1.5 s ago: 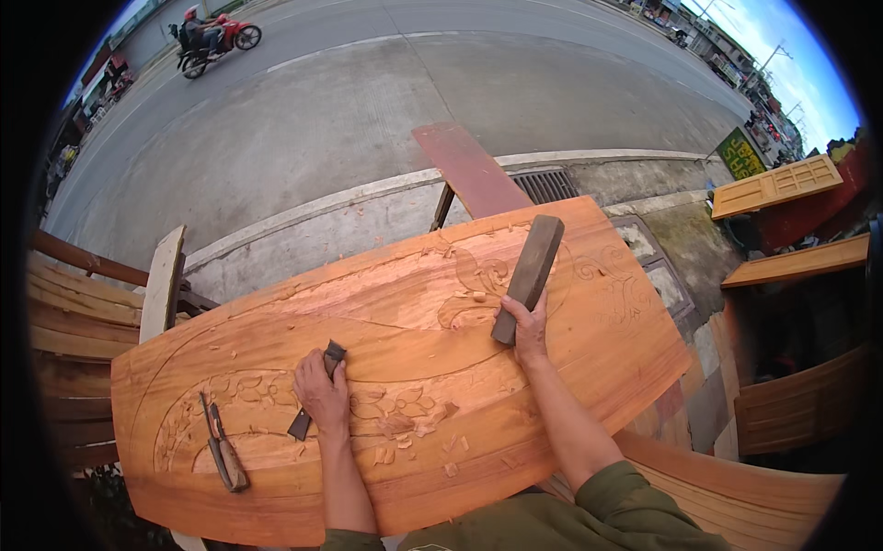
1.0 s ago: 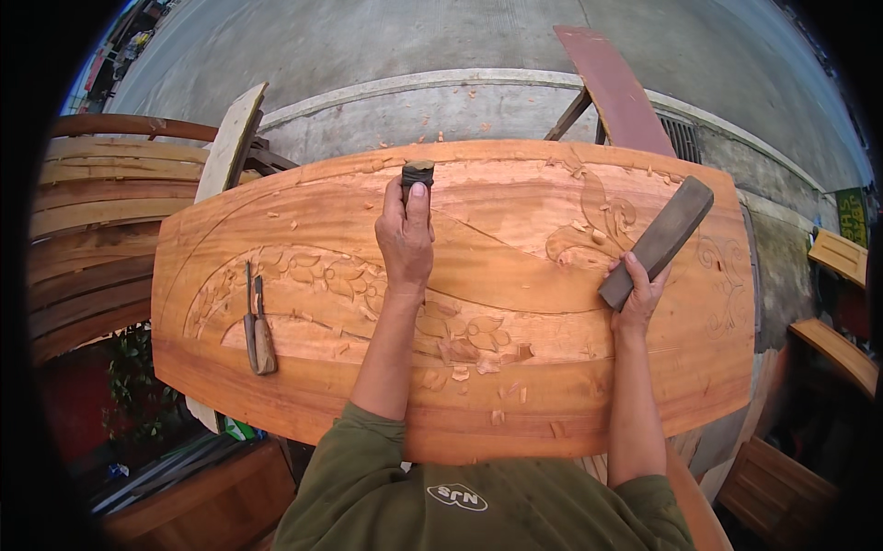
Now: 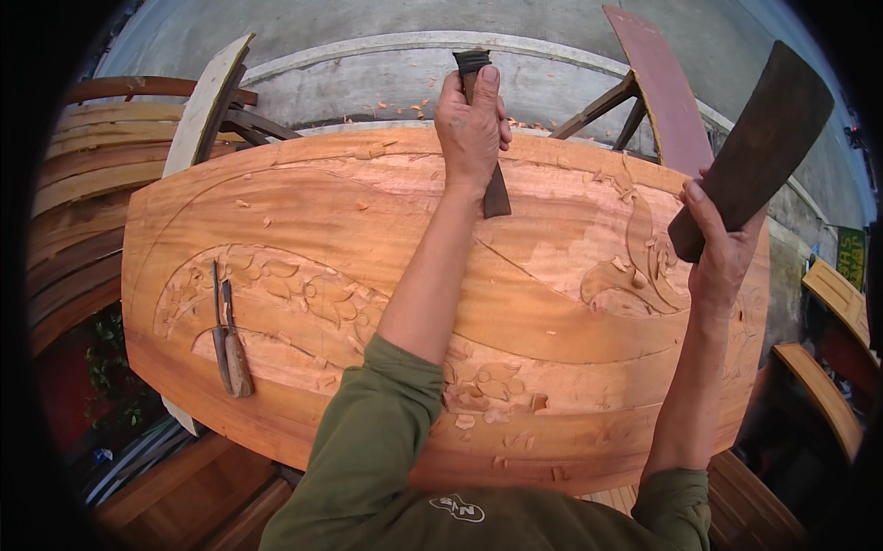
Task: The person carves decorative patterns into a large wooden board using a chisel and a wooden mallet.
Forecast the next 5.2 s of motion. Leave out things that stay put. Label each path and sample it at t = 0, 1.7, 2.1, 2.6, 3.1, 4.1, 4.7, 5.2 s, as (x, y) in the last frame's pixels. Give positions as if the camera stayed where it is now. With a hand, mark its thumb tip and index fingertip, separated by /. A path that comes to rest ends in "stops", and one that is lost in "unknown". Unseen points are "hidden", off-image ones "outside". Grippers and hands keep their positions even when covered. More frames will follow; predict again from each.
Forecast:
wide flat chisel with black-wrapped handle: (484, 134) (508, 147) (505, 150) (514, 154) (523, 156) (529, 164) (538, 169) (548, 174)
dark wooden block mallet: (756, 152) (620, 20) (591, 25) (569, 43) (643, 27) (636, 52) (611, 98) (650, 104)
left hand: (490, 67)/(494, 87) (518, 78)/(521, 104) (518, 82)/(522, 109) (533, 92)/(534, 115) (543, 90)/(543, 116) (560, 98)/(559, 124) (571, 112)/(575, 133) (588, 121)/(585, 146)
right hand: (698, 186)/(730, 164) (599, 39)/outside (599, 69)/(579, 10) (617, 86)/(578, 21) (625, 51)/(637, 6) (647, 91)/(639, 29) (643, 154)/(624, 80) (648, 166)/(659, 99)

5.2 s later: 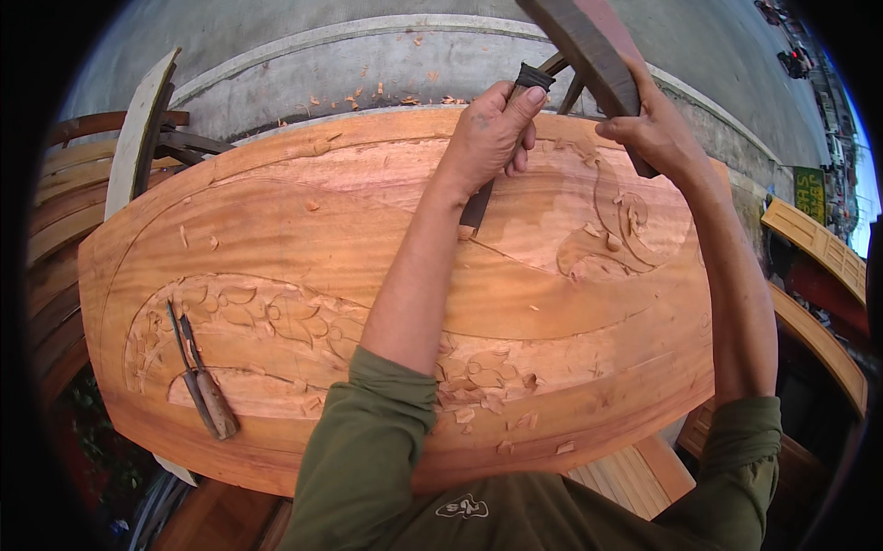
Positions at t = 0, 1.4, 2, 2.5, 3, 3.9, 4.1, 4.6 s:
wide flat chisel with black-wrapped handle: (502, 149) (325, 309) (276, 299) (275, 293) (271, 293) (268, 287) stops
dark wooden block mallet: (600, 66) (693, 313) (690, 307) (689, 303) (687, 303) (686, 296) (687, 298) (690, 303)
left hand: (541, 88)/(537, 115) (352, 313)/(319, 300) (309, 255)/(279, 240) (312, 250)/(279, 234) (306, 248)/(274, 232) stops
right hand: (604, 129)/(608, 60) (668, 328)/(681, 309) (665, 320)/(677, 301) (664, 316)/(677, 297) (663, 316)/(678, 292) (665, 314)/(677, 285) (665, 316)/(676, 286) (669, 320)/(682, 291)

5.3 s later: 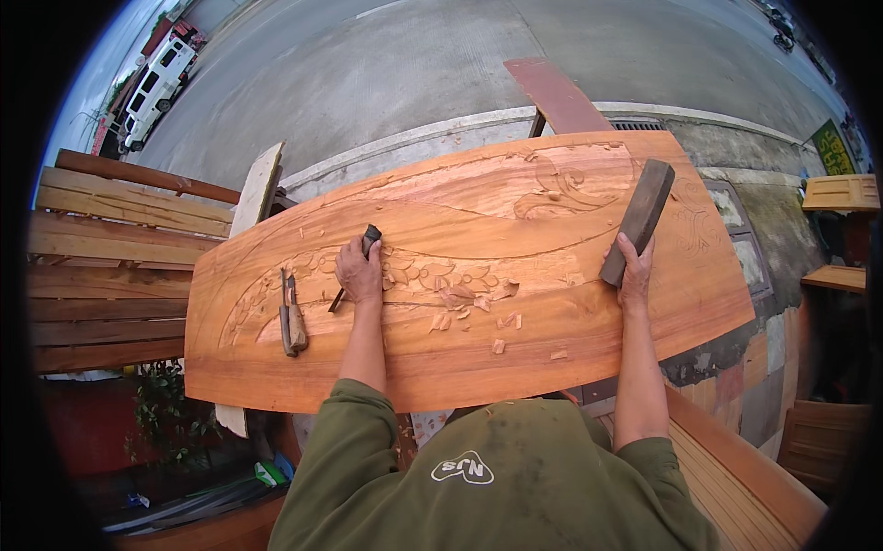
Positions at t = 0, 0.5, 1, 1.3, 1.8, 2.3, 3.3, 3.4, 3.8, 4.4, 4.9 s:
wide flat chisel with black-wrapped handle: (355, 269) (379, 194) (449, 152) (447, 149) (449, 152) (454, 155) (459, 160) (456, 162) (461, 160) stops
dark wooden block mallet: (639, 222) (637, 223) (618, 186) (570, 74) (482, 65) (481, 72) (494, 57) (468, 99) (476, 110) (506, 58) (488, 112)
left hand: (378, 242)/(362, 239) (392, 179)/(376, 179) (437, 116)/(449, 123) (436, 116)/(447, 124) (445, 119)/(452, 130) (448, 121)/(456, 133) (452, 124)/(461, 137) (449, 126)/(458, 139) (453, 120)/(462, 134) (462, 122)/(471, 137) (460, 122)/(470, 136)
right hand: (622, 234)/(632, 227) (615, 247)/(621, 243) (596, 227)/(609, 212) (553, 113)/(569, 97) (479, 80)/(472, 53) (481, 91)/(473, 64) (481, 74)/(492, 49) (492, 108)/(476, 82) (507, 111)/(471, 97) (499, 92)/(493, 66) (516, 125)/(489, 102)

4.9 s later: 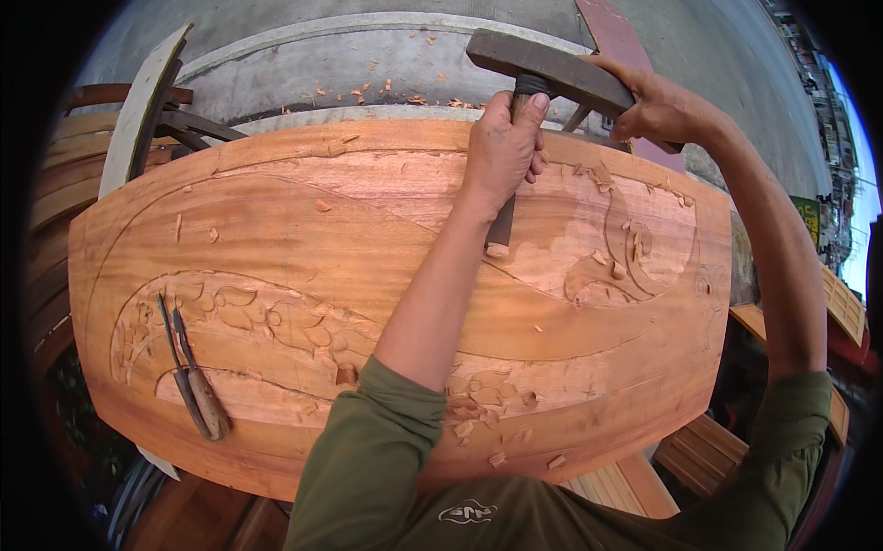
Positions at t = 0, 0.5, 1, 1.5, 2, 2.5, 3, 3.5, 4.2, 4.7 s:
wide flat chisel with black-wrapped handle: (515, 163) (527, 163) (535, 169) (537, 182) (546, 182) (464, 140) (509, 153) (532, 167) (528, 173) (521, 142)
dark wooden block mallet: (575, 77) (646, 49) (653, 73) (616, 99) (619, 114) (651, 110) (678, 83) (651, 86) (652, 107) (741, 103)
left hand: (542, 86)/(537, 111) (566, 100)/(557, 122) (578, 114)/(568, 136) (586, 128)/(572, 147) (599, 135)/(584, 153) (480, 57)/(495, 79) (540, 80)/(543, 98) (580, 109)/(565, 127) (581, 113)/(574, 131) (516, 68)/(524, 89)
right hand: (616, 129)/(583, 61) (637, 94)/(631, 30) (634, 127)/(631, 54) (642, 151)/(630, 79) (640, 161)/(641, 89) (627, 154)/(657, 99) (656, 71)/(681, 32) (642, 130)/(656, 69) (634, 164)/(657, 95) (727, 70)/(735, 64)

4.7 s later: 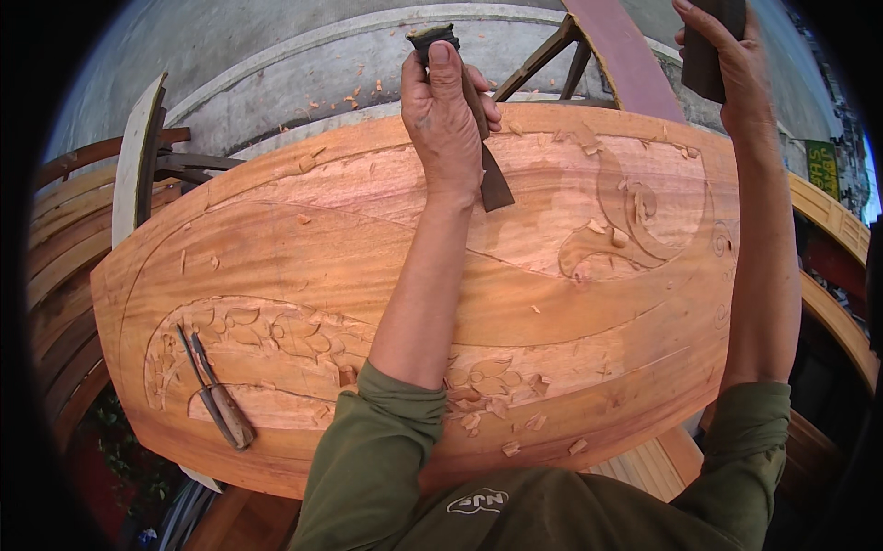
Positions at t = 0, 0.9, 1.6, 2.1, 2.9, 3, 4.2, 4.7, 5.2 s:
wide flat chisel with black-wrapped handle: (468, 121) (499, 126) (504, 130) (512, 130) (517, 138) (521, 138) (520, 156) (519, 162) (530, 168)
dark wooden block mallet: (712, 28) (594, 16) (568, 31) outside (668, 2) (672, 3) (660, 21) (583, 73) (650, 46)
left hand: (439, 47)/(461, 66) (515, 52)/(519, 74) (521, 57)/(525, 80) (534, 56)/(537, 80) (543, 64)/(542, 89) (544, 65)/(543, 89) (560, 86)/(552, 99) (571, 100)/(557, 105) (585, 110)/(573, 113)
right hand: outside (619, 44)/outside (619, 91)/(583, 31) (625, 2)/outside (635, 19)/outside (632, 24)/outside (632, 61)/(640, 8) (633, 113)/(618, 41) (638, 108)/(640, 42)

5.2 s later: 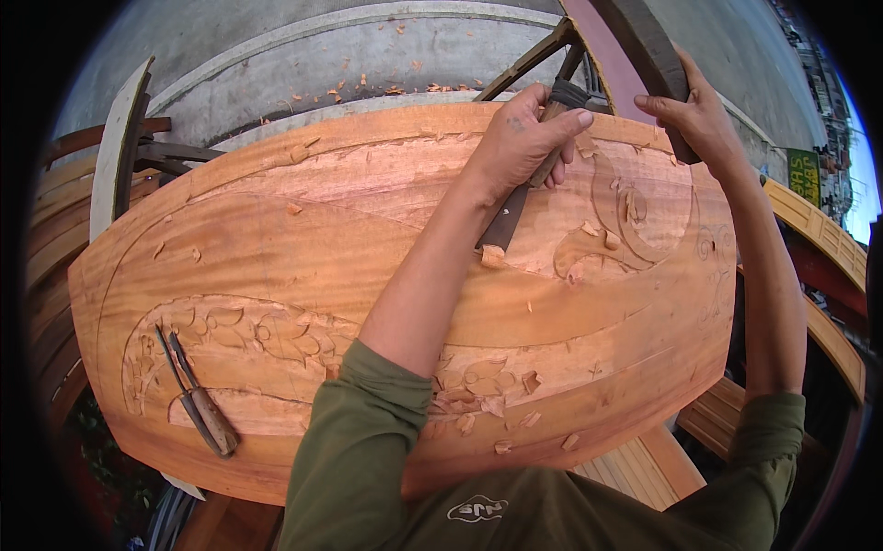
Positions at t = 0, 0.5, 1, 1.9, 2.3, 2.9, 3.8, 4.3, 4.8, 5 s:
wide flat chisel with black-wrapped handle: (530, 169) (505, 158) (491, 125) (505, 146) (507, 150) (515, 158) (519, 173) (515, 134) (511, 141) (534, 161)
dark wooden block mallet: (653, 58) (624, 76) (685, 41) (563, 51) (563, 55) (664, 39) (589, 80) (692, 53) (652, 40) (598, 55)
left hand: (589, 116)/(574, 117) (554, 75)/(553, 97) (506, 39)/(502, 60) (555, 78)/(544, 93) (557, 84)/(546, 98) (567, 91)/(555, 102) (583, 111)/(569, 117) (539, 57)/(538, 73) (545, 65)/(534, 84) (579, 92)/(563, 102)
right hand: (637, 117)/(642, 53) (616, 135)/(639, 69) (642, 16)/outside (614, 106)/(598, 35) (616, 110)/(587, 37) (631, 72)/(639, 20) (622, 137)/(612, 65) (659, 54)/(675, 26) (628, 57)/(634, 11) (634, 109)/(613, 32)

